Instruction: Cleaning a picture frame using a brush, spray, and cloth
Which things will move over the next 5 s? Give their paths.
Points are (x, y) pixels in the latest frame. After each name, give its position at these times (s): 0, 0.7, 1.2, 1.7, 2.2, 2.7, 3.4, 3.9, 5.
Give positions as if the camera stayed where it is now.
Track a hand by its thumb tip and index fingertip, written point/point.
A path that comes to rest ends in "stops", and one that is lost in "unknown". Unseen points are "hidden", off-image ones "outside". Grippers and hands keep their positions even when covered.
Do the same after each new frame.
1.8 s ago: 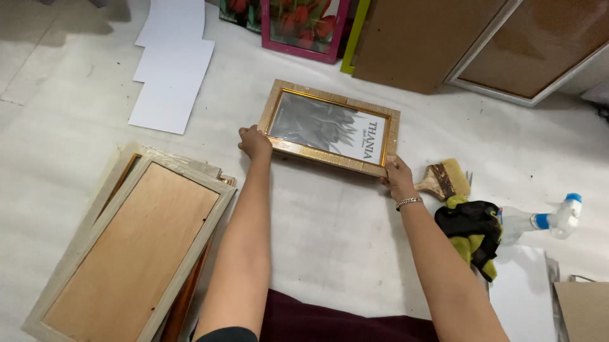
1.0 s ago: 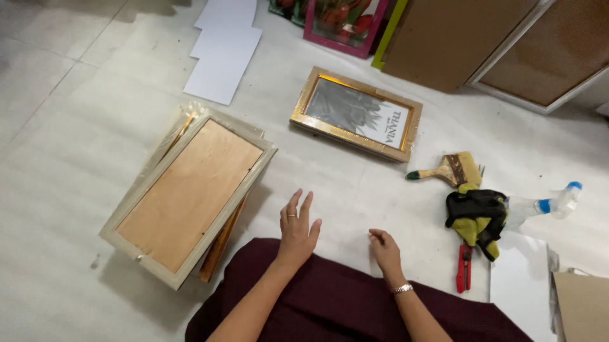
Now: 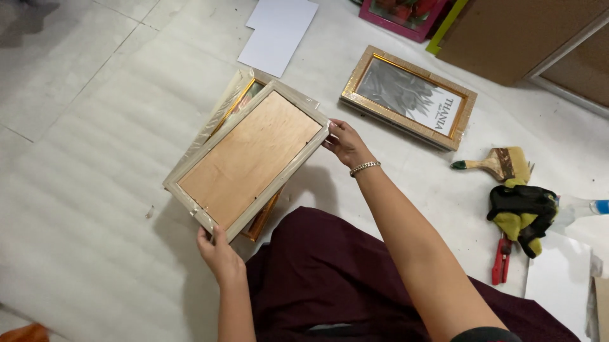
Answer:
black picture frame with red tulip print: (249, 161) (349, 179) (363, 187) (376, 189) (376, 192) (368, 193) (357, 194) (355, 194) (355, 188)
left hand: (215, 228)/(207, 224) (270, 187)/(263, 174) (291, 190)/(289, 180) (296, 186)/(294, 180) (289, 178)/(297, 183) (291, 180)/(292, 173) (291, 190)/(289, 187) (298, 195)/(290, 194) (299, 191)/(293, 195)
right hand: (331, 124)/(327, 122) (415, 206)/(421, 198) (424, 211)/(427, 208) (446, 199)/(433, 198) (455, 198)/(437, 200) (434, 209)/(432, 199) (410, 211)/(408, 212) (408, 211)/(408, 209) (399, 213)/(405, 213)

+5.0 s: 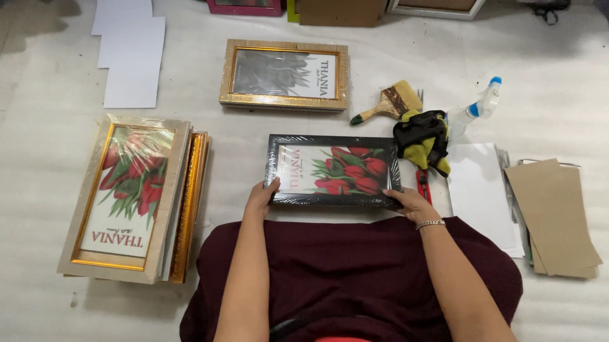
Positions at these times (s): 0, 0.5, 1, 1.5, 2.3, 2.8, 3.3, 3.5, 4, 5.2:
black and yellow cloth: (422, 141) (422, 141) (422, 141) (422, 141) (422, 141) (422, 141) (422, 141) (423, 133) (436, 126) (427, 134)
left hand: (278, 178)/(273, 182) (275, 174)/(270, 178) (272, 169)/(273, 161) (274, 170)/(270, 166) (275, 174)/(272, 170) stops
right hand: (382, 190)/(388, 189) (383, 187)/(386, 188) (392, 180)/(392, 178) (394, 181)/(395, 176) (388, 184)/(390, 182) (387, 187)/(398, 187) (408, 171)/(417, 164) (414, 157)/(416, 139) (425, 149)/(422, 136) (349, 126)/(357, 114)

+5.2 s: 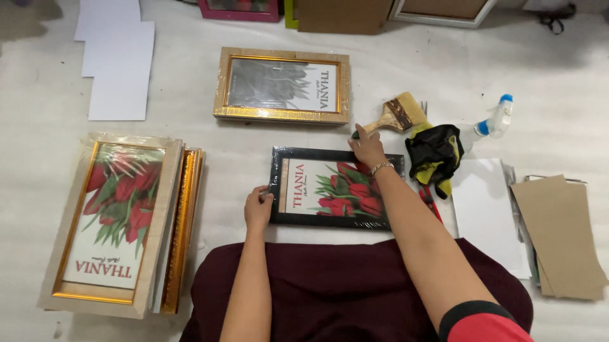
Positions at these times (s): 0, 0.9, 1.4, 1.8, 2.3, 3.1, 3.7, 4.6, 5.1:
wooden paintbrush with green-tipped handle: (394, 115) (409, 205) (418, 205) (422, 149) (425, 152) (334, 210) (293, 206) (354, 171) (380, 204)
left hand: (272, 195)/(269, 189) (277, 195)/(270, 190) (264, 189)/(236, 184) (266, 191)/(237, 186) (266, 190)/(236, 185) (265, 189)/(236, 183) (259, 183)/(238, 184) stops
right hand: (350, 140)/(357, 127) (416, 187)/(424, 181) (410, 200)/(408, 190) (411, 148)/(412, 141) (415, 151)/(416, 139) (331, 219)/(323, 203) (289, 205)/(288, 193) (354, 177)/(352, 165) (377, 207)/(371, 195)

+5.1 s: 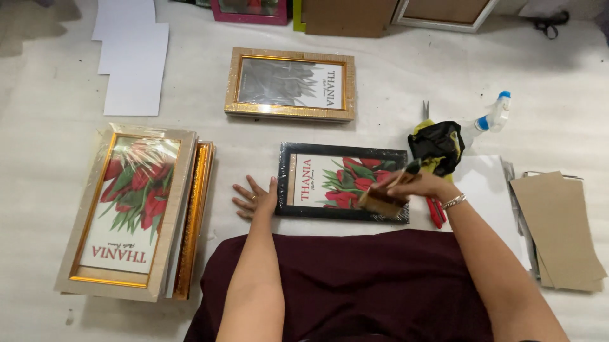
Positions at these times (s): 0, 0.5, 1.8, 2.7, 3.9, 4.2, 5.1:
wooden paintbrush with green-tipped handle: (389, 192) (350, 202) (314, 193) (321, 163) (305, 202) (311, 131) (318, 142)
right hand: (385, 196)/(379, 184) (354, 204)/(342, 199) (312, 196)/(306, 186) (318, 164)/(314, 156) (300, 199)/(298, 195) (302, 129)/(304, 125) (328, 133)/(324, 129)

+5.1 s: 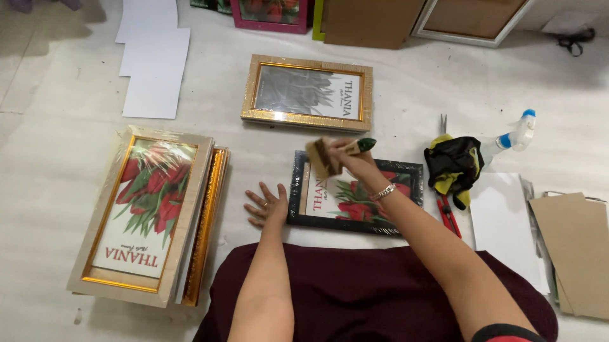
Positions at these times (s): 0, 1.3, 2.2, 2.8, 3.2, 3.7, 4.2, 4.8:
wooden paintbrush with green-tipped handle: (333, 155) (366, 182) (391, 189) (404, 201) (408, 184) (443, 150) (381, 167) (297, 163)
right hand: (344, 146)/(340, 143) (374, 169)/(374, 167) (395, 181)/(394, 174) (406, 190)/(406, 183) (418, 175)/(419, 170) (432, 148)/(438, 148) (372, 178)/(378, 165) (294, 160)/(294, 155)

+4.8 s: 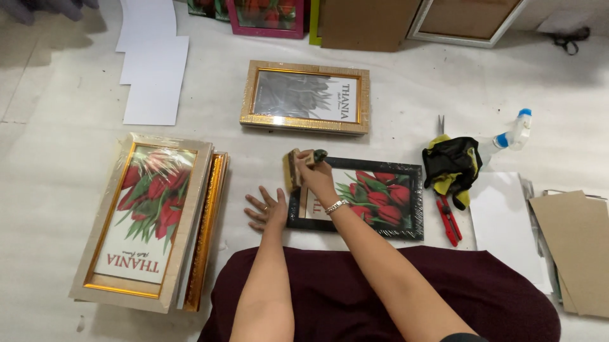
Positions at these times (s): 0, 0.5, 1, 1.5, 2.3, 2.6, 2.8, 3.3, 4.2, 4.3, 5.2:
wooden paintbrush with green-tipped handle: (300, 165) (416, 188) (359, 192) (307, 192) (395, 206) (322, 207) (304, 205) (389, 219) (303, 212) (311, 210) (379, 196)
right hand: (297, 162)/(297, 157) (417, 184)/(420, 180) (352, 201)/(356, 182) (303, 193)/(303, 186) (389, 215)/(392, 205) (315, 214)/(315, 204) (304, 208)/(304, 201) (388, 219)/(388, 211) (303, 214)/(302, 207) (313, 210)/(312, 202) (376, 204)/(376, 194)

